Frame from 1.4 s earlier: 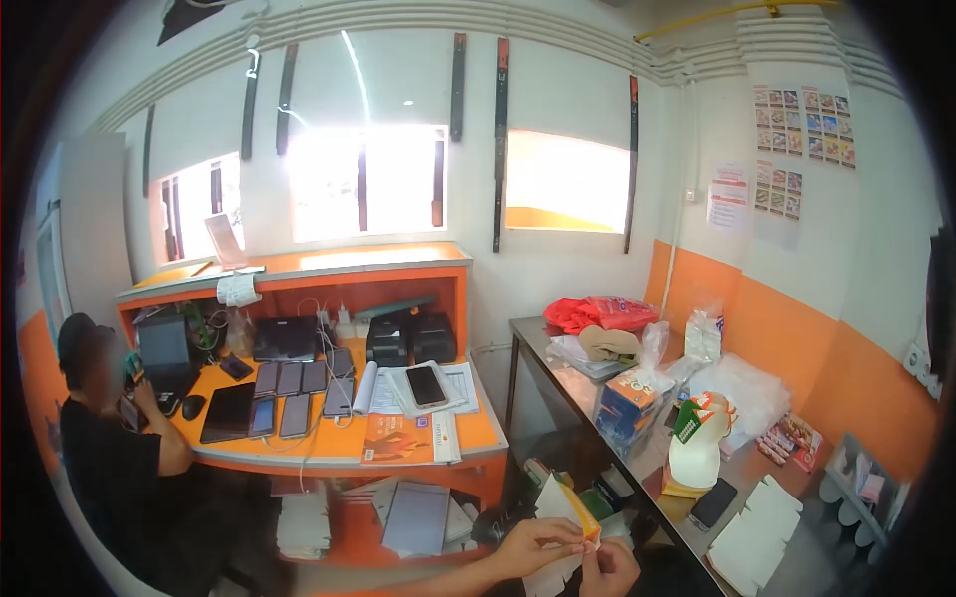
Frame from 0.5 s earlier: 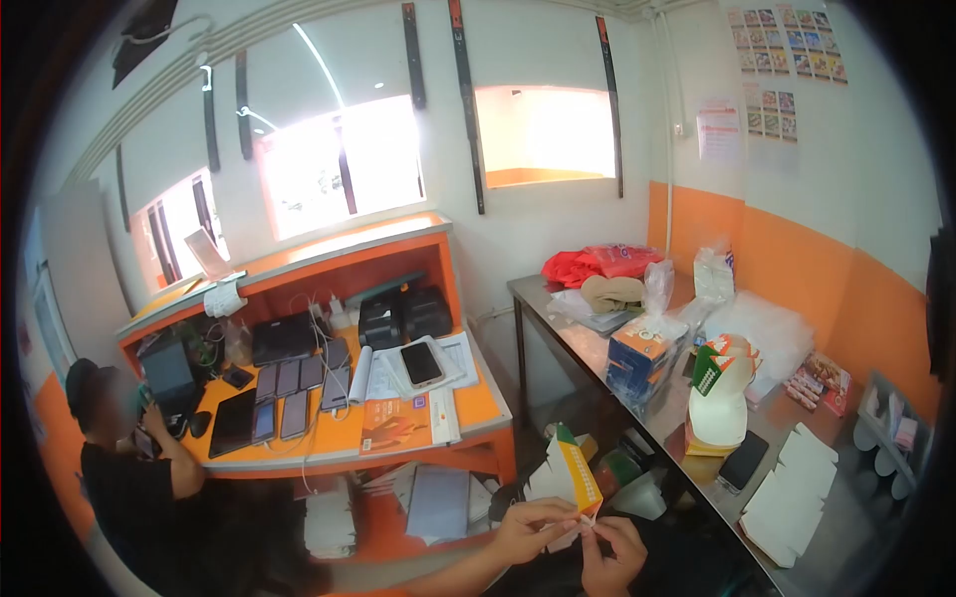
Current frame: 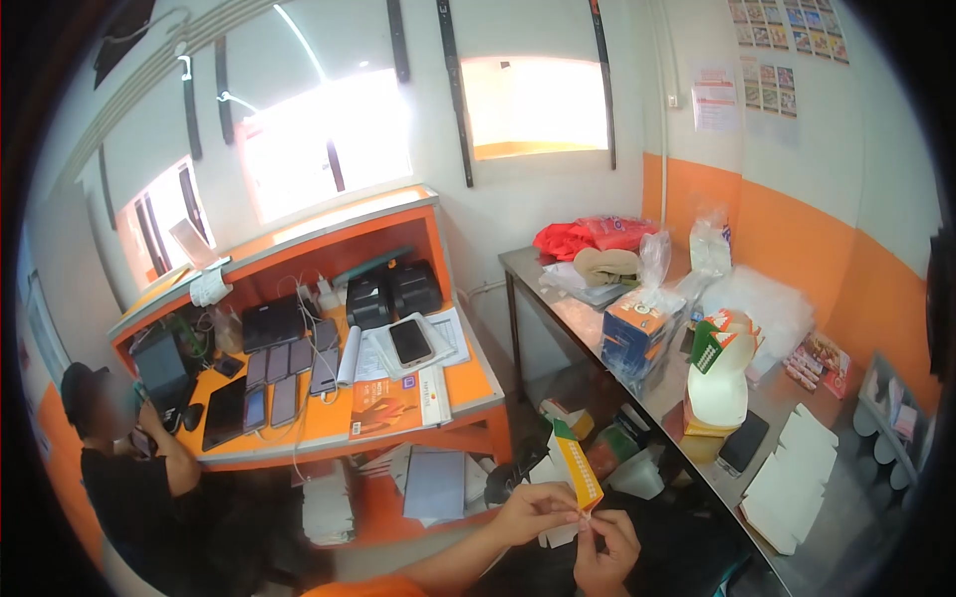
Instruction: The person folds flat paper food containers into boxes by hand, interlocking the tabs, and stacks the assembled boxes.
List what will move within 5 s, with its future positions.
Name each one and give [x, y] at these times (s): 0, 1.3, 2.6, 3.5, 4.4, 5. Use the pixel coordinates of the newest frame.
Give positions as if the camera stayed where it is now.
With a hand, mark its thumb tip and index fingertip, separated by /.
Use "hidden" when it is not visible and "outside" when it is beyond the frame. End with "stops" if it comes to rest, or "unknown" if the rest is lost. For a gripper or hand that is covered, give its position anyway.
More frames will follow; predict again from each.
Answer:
printed paper food box blank: [568, 478] [592, 479] [635, 513] [628, 502] [613, 490] [623, 491]
left hand: [570, 519]/[578, 509] [550, 498]/[549, 441] [582, 526]/[590, 517] [586, 527]/[599, 519] [575, 522]/[592, 514] [588, 525]/[603, 518]
right hand: [585, 523]/[590, 520] [623, 509]/[628, 496] [603, 544]/[605, 542] [604, 539]/[608, 532] [597, 527]/[601, 518] [611, 532]/[614, 521]

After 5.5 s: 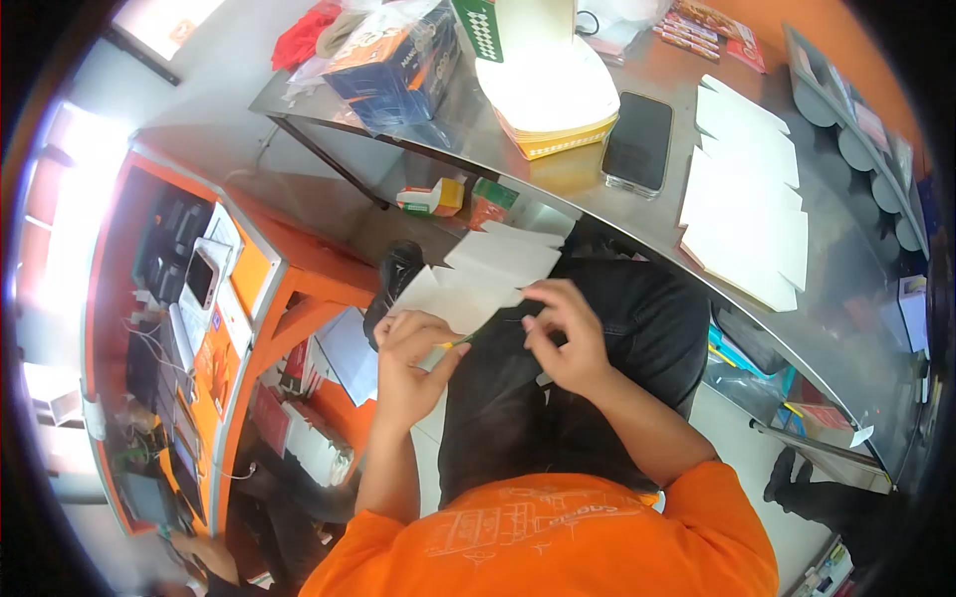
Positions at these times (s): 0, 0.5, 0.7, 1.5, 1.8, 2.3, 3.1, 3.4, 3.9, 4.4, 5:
printed paper food box blank: [478, 287] [473, 309] [475, 315] [467, 298] [452, 310] [402, 334] [401, 389] [407, 366] [403, 384] [396, 398] [392, 373]
left hand: [464, 352]/[459, 345] [438, 380]/[436, 373] [439, 388]/[439, 378] [460, 371]/[464, 356] [469, 369]/[462, 344] [438, 353]/[444, 343] [465, 378]/[460, 367] [469, 376]/[462, 362] [443, 395]/[435, 378] [436, 397]/[427, 378] [461, 399]/[450, 376]
right hand: [530, 322]/[530, 296] [507, 336]/[507, 312] [502, 337]/[503, 316] [494, 364]/[484, 344] [492, 382]/[470, 358] [472, 382]/[466, 342] [488, 363]/[492, 355] [491, 357]/[497, 353] [471, 362]/[473, 348] [458, 380]/[462, 365] [471, 426]/[450, 402]

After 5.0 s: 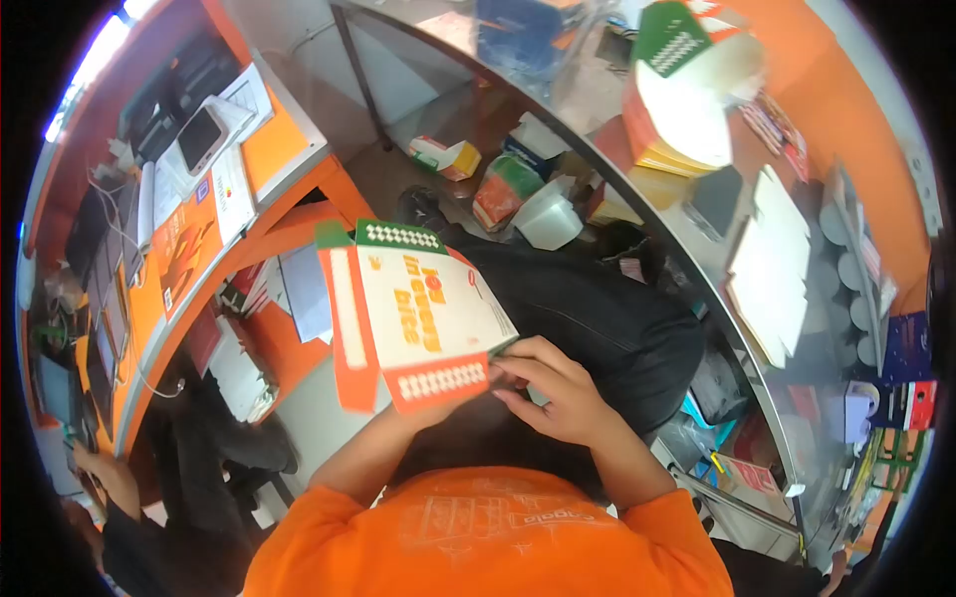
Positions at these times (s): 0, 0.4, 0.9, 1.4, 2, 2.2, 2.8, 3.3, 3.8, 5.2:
printed paper food box blank: [418, 316] [479, 276] [509, 293] [499, 362] [492, 369] [503, 378] [472, 289] [464, 296] [463, 329] [782, 214]
left hand: [483, 364]/[476, 337] [459, 380]/[466, 334] [436, 323]/[414, 267] [473, 352]/[471, 344] [480, 345]/[477, 342] [492, 352]/[486, 350] [502, 364]/[500, 358] [499, 371]/[500, 370] [522, 417]/[535, 386] [451, 222]/[460, 212]
right hand: [501, 396]/[496, 365] [578, 354]/[600, 303] [556, 383]/[554, 337] [526, 387]/[522, 364] [522, 400]/[517, 382] [521, 392]/[520, 374] [532, 393]/[532, 386] [524, 395]/[524, 387] [520, 415]/[518, 402] [783, 230]/[786, 223]

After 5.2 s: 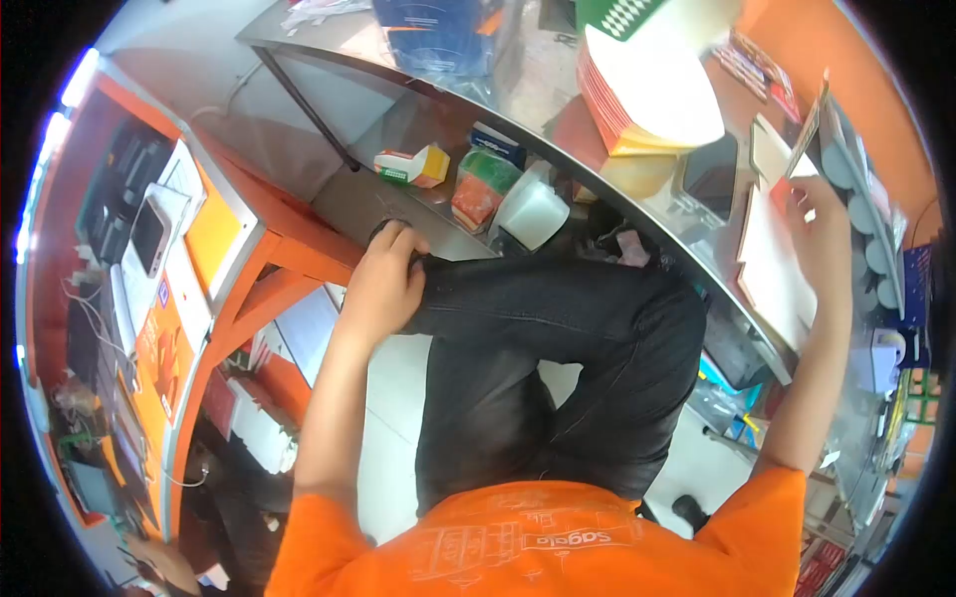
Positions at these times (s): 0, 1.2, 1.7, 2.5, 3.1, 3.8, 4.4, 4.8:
printed paper food box blank: [786, 172] [866, 206] [827, 197] [810, 198] [824, 179] stops
stack of nested paper boxes: [411, 166] [411, 166] [410, 164] [387, 135] [368, 261] [573, 354] [567, 391] [550, 421]
left hand: [416, 264]/[423, 251] [452, 182]/[444, 177] [427, 165]/[422, 168] [404, 166]/[393, 163] [441, 332]/[406, 351] [469, 460]/[473, 465] [550, 403]/[533, 301] [542, 405]/[543, 384]
right hand: [792, 198]/[794, 188] [823, 229]/[828, 218] [794, 200]/[799, 206] [803, 200]/[819, 188] [908, 256]/[904, 252] [577, 401]/[584, 330] [566, 397]/[570, 347] [557, 405]/[555, 381]

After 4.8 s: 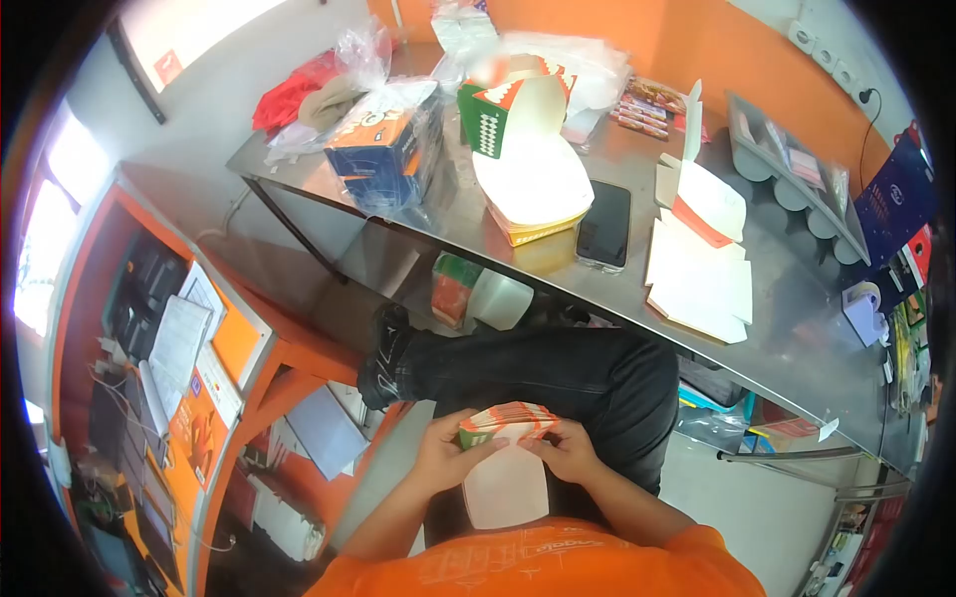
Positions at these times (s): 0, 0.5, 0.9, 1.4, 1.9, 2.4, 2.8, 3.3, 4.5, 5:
stack of nested paper boxes: [505, 455] [505, 440] [510, 435] [664, 327] [619, 126] [535, 116] [526, 130] [511, 150] [531, 142] [556, 164]
stack of nested paper boxes: [527, 161] [527, 161] [527, 161] [527, 161] [527, 161] [527, 161] [527, 161] [527, 161] [505, 188] [517, 204]
left hand: [502, 447]/[500, 431] [498, 423]/[488, 415] [513, 434]/[493, 420] [503, 192]/[430, 132] [517, 133]/[504, 110] [505, 127]/[496, 110] [471, 141]/[486, 128] [475, 152]/[487, 142] [451, 141]/[487, 134] [491, 211]/[485, 161]
right hand: [522, 449]/[517, 430] [506, 521]/[499, 493] [499, 498]/[499, 487] [585, 406]/[611, 376] [611, 236]/[610, 226] [553, 217]/[549, 207] [548, 226]/[545, 207] [538, 249]/[529, 210] [496, 188]/[567, 124] [552, 233]/[587, 129]

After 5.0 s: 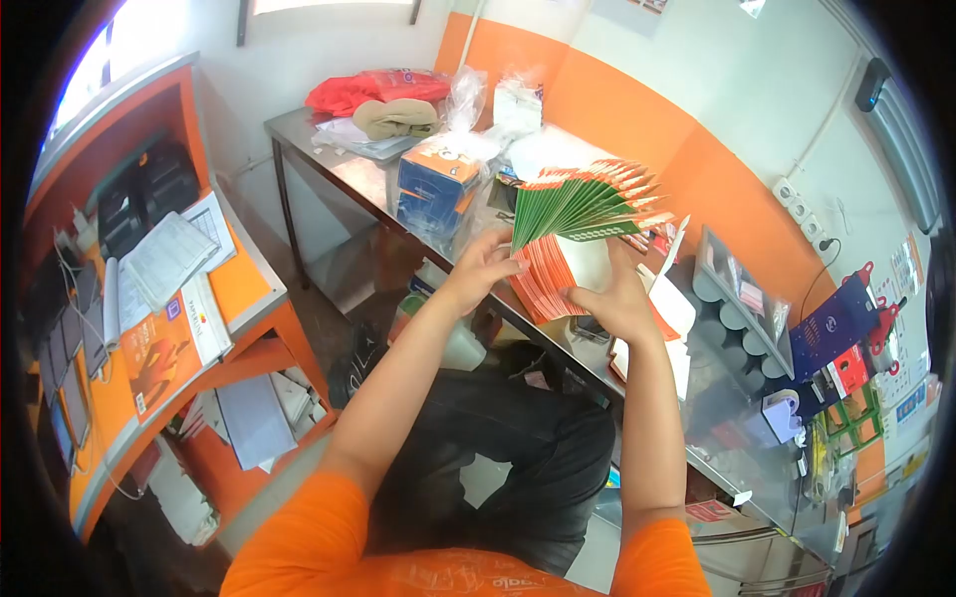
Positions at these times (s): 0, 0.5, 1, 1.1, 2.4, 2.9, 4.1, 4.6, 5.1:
stack of nested paper boxes: [583, 246] [606, 249] [620, 283] [628, 285] [588, 257] [588, 257] [528, 245] stops
stack of nested paper boxes: [538, 266] [551, 259] [553, 271] [551, 257] [490, 236] [577, 199] [564, 209] [554, 212] [560, 219]
left hand: [525, 263]/[526, 226] [561, 265]/[548, 229] [576, 287]/[559, 239] [563, 276]/[547, 237] [482, 268]/[474, 226] [587, 215]/[558, 184] [543, 303]/[500, 217] [542, 307]/[497, 223] [544, 306]/[497, 224]
right hand: [569, 292]/[610, 229] [593, 293]/[616, 245] [585, 304]/[611, 274] [591, 302]/[613, 275] [592, 273]/[612, 221] [581, 285]/[599, 230] [548, 241]/[576, 233] [543, 235]/[565, 223] [544, 248]/[569, 221]

